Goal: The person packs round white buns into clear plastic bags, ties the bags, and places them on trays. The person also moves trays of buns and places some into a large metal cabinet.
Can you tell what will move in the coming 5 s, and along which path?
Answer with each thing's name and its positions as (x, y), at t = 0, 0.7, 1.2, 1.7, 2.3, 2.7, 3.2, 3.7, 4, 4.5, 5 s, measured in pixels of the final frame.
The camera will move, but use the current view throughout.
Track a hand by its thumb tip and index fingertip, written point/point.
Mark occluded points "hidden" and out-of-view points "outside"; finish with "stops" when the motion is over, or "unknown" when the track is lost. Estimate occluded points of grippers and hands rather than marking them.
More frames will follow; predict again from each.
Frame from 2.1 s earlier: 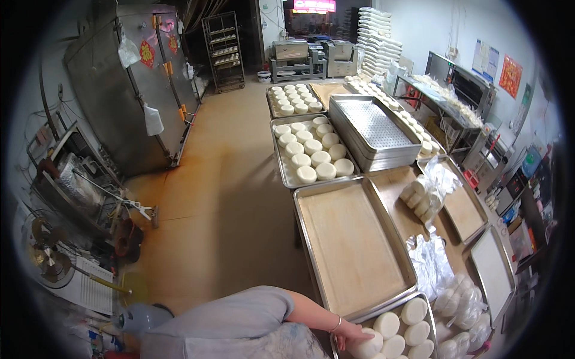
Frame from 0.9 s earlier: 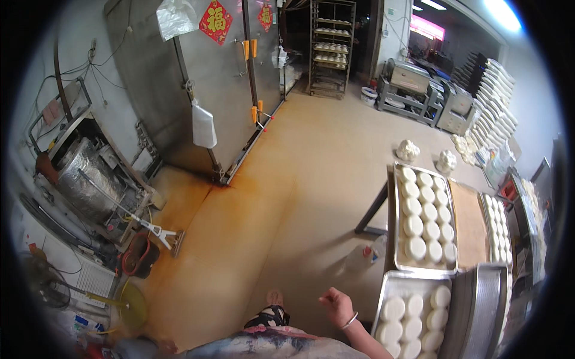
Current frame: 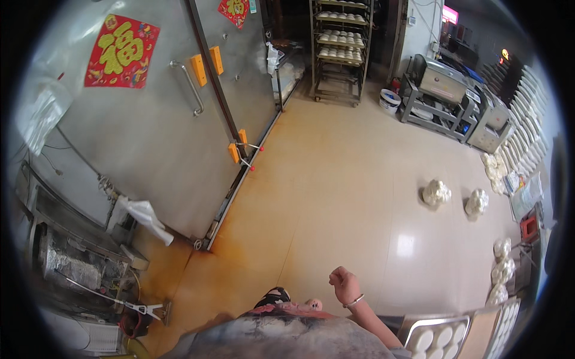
clear plastic bag: hidden hidden hidden hidden (272, 64) (279, 53) (285, 55) (280, 53) stops
left hand: (236, 312)/(234, 313) (275, 135)/(277, 139) (250, 165)/(249, 169) (267, 90)/(269, 93) (277, 89)/(278, 93) (281, 72)/(282, 75) (283, 57)/(283, 58) (282, 51)/(281, 53) (273, 59)/(272, 61) (280, 51)/(280, 53) (275, 52)/(276, 55)
right hand: (332, 278)/(333, 280) (331, 147)/(332, 150) (303, 91)/(305, 93) (285, 76)/(287, 79) (277, 63)/(278, 64) (288, 52)/(287, 51) (290, 48)/(290, 50) (285, 54)/(286, 55) (288, 52)/(287, 54) (287, 54)/(288, 56) (285, 56)/(286, 58)

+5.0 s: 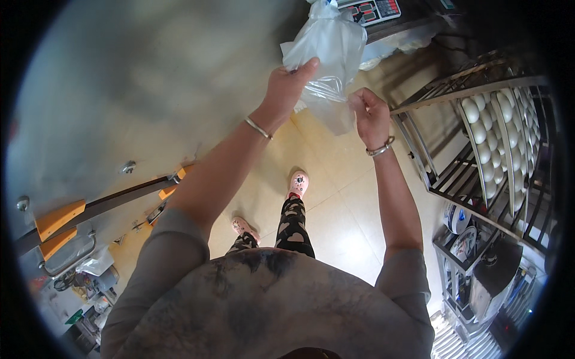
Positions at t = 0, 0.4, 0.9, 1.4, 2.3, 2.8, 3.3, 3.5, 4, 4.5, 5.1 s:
clear plastic bag: (328, 85) (326, 73) (339, 73) (292, 164) (131, 261) (136, 281) (137, 287) (132, 287) (123, 274) (122, 277) (127, 270)
steel cabinet door with red decoration: (126, 85) (126, 85) (126, 85) (126, 85) (126, 85) (126, 85) (41, 181) hidden (57, 281) (111, 299) outside
left hand: (318, 63)/(315, 73) (331, 65)/(319, 81) (338, 78)/(330, 91) (283, 129)/(287, 136) (115, 252)/(125, 254) (118, 264)/(127, 269) (119, 274)/(126, 277) (115, 272)/(122, 275) (108, 259)/(116, 264) (105, 258)/(115, 265) (113, 257)/(124, 264)
right hand: (350, 96)/(350, 101) (316, 124)/(329, 108) (327, 99)/(341, 101) (265, 213)/(267, 207) unknown

